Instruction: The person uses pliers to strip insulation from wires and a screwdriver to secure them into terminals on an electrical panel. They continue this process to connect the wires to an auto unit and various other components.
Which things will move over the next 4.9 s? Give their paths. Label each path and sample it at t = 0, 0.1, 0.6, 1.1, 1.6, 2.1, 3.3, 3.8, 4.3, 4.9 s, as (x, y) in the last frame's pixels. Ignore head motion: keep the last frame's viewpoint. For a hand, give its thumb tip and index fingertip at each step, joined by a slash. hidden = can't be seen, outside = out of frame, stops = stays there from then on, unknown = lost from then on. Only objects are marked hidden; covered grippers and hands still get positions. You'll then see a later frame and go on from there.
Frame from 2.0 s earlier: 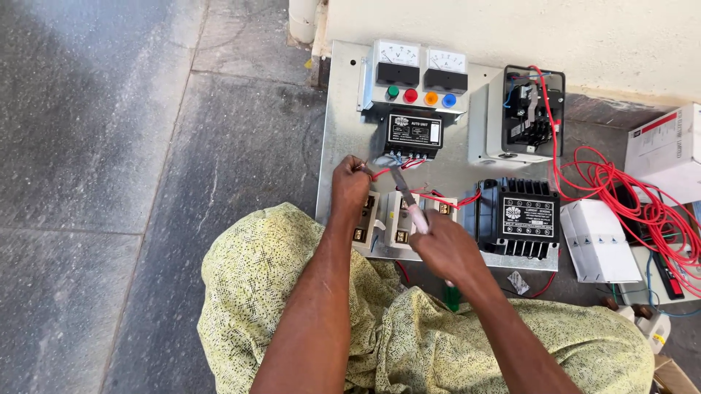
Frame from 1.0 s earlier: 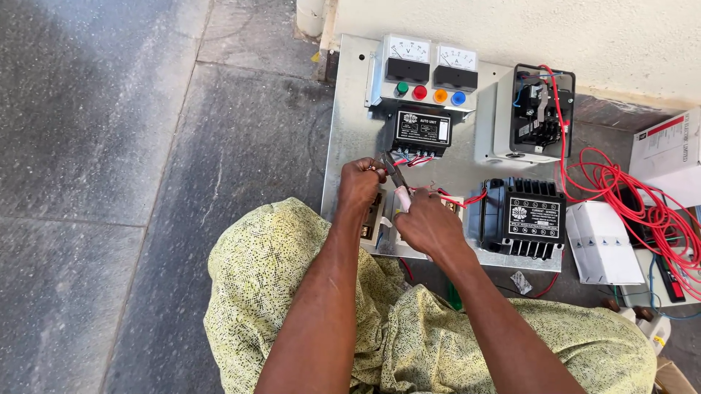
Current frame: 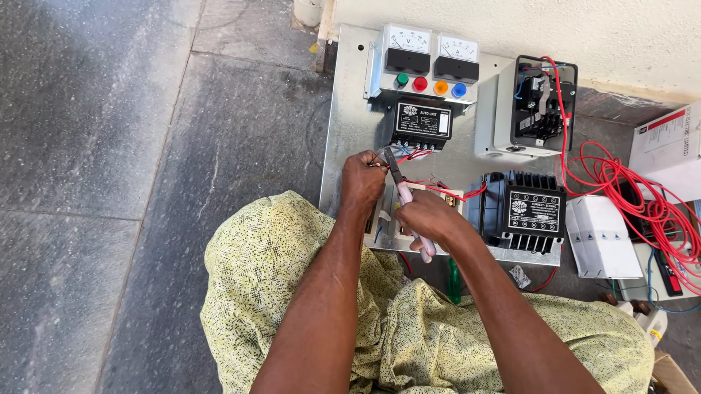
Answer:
right hand: (403, 218)/(407, 223) (404, 218)/(409, 226) (406, 213)/(407, 218) (409, 216)/(417, 221) (402, 213)/(403, 219) (404, 215)/(413, 225) (394, 209)/(400, 216) (380, 154)/(383, 171) (371, 161)/(377, 164) (371, 160)/(379, 168)

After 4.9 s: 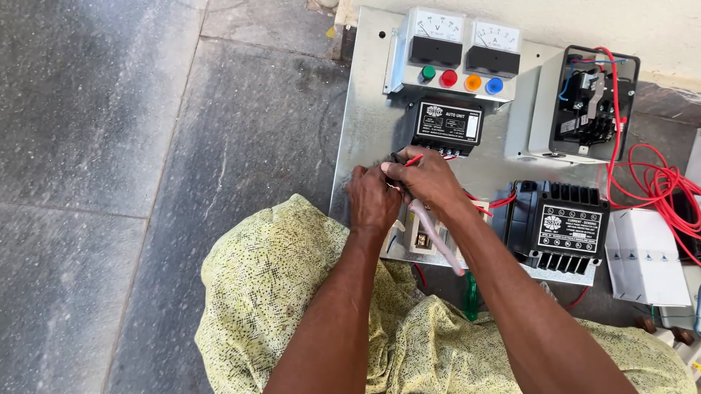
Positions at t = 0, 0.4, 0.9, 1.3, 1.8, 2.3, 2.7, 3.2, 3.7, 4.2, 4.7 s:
pliers with pink handles: (419, 211) (417, 206) (422, 208) (616, 166) (518, 202) (498, 214) stops
bunch of red and blue wires with copper ends: (391, 182) (395, 179) (402, 180) (396, 163) (379, 157) (387, 159) (391, 163) (388, 160) (394, 159) (395, 161) (394, 165)
short piece of red wire insulation: (414, 160) (418, 158) (430, 160) (665, 25) (527, 139) (514, 150) (501, 160) stops
left hand: (396, 182)/(391, 182) (400, 179)/(391, 175) (407, 180)/(399, 170) (393, 165)/(395, 158) (377, 166)/(388, 161) (384, 166)/(393, 165) (383, 167)/(386, 158) (383, 160)/(386, 157) (390, 159)/(388, 152) (388, 159)/(388, 156) (392, 167)/(394, 163)
right hand: (385, 168)/(393, 177) (389, 162)/(392, 166) (402, 162)/(402, 166) (588, 34)/(610, 74) (505, 145)/(508, 153) (481, 156)/(486, 141) (404, 152)/(400, 155) (397, 166)/(396, 163) (395, 164)/(397, 161) (395, 166)/(390, 161) (403, 163)/(401, 159)

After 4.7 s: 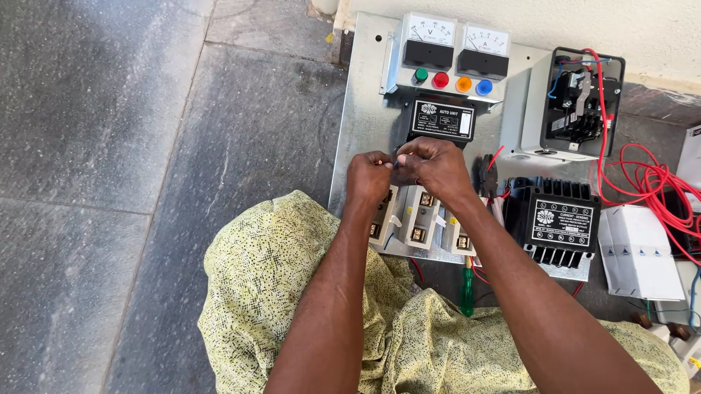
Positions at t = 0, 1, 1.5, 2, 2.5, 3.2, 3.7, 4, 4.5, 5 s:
bunch of red and blue wires with copper ends: (392, 163) (394, 160) (398, 168) (398, 168) (405, 161) (403, 169) stops
left hand: (390, 165)/(392, 162) (392, 169)/(401, 161) (376, 171)/(393, 159) (376, 172)/(390, 157) (392, 165)/(403, 154) (412, 177)/(405, 148) (410, 179)/(408, 147) (414, 178)/(415, 168) (411, 175)/(411, 174) (401, 173)/(409, 169)
right hand: (401, 160)/(398, 157) (408, 167)/(405, 159) (411, 168)/(412, 165) (413, 168)/(414, 164) (412, 167)/(415, 162) (414, 176)/(406, 163) (413, 178)/(411, 169) (417, 173)/(416, 167) (416, 173)/(414, 166) (418, 162)/(417, 172)

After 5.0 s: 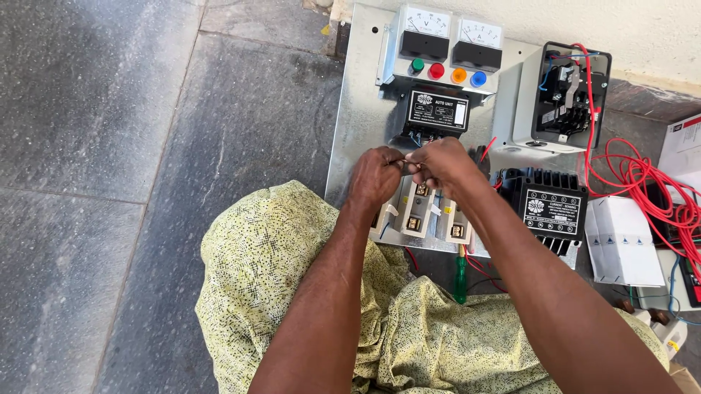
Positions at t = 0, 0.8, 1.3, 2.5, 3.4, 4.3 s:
right hand: (412, 154)/(411, 164) (414, 169)/(410, 155) (419, 141)/(415, 164) (431, 148)/(441, 136) (422, 149)/(435, 147) (408, 163)/(418, 140)

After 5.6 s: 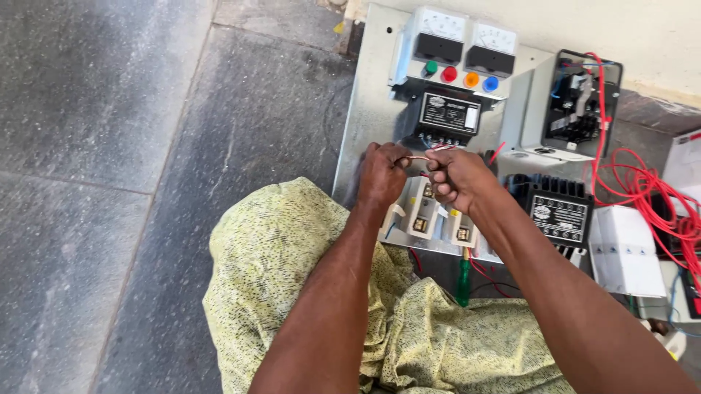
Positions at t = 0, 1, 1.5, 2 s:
pliers with pink handles: hidden (478, 199) (549, 243) (544, 233)
bunch of red and blue wires with copper ends: (410, 158) (377, 164) (367, 155) (377, 150)
short piece of red wire insulation: (497, 152) (482, 144) hidden hidden
left hand: (401, 161)/(410, 159) (370, 169)/(373, 170) (362, 163)/(363, 168) (368, 157)/(371, 156)
right hand: (430, 150)/(433, 167) (461, 178)/(477, 171) (505, 206)/(496, 204) (503, 251)/(478, 233)

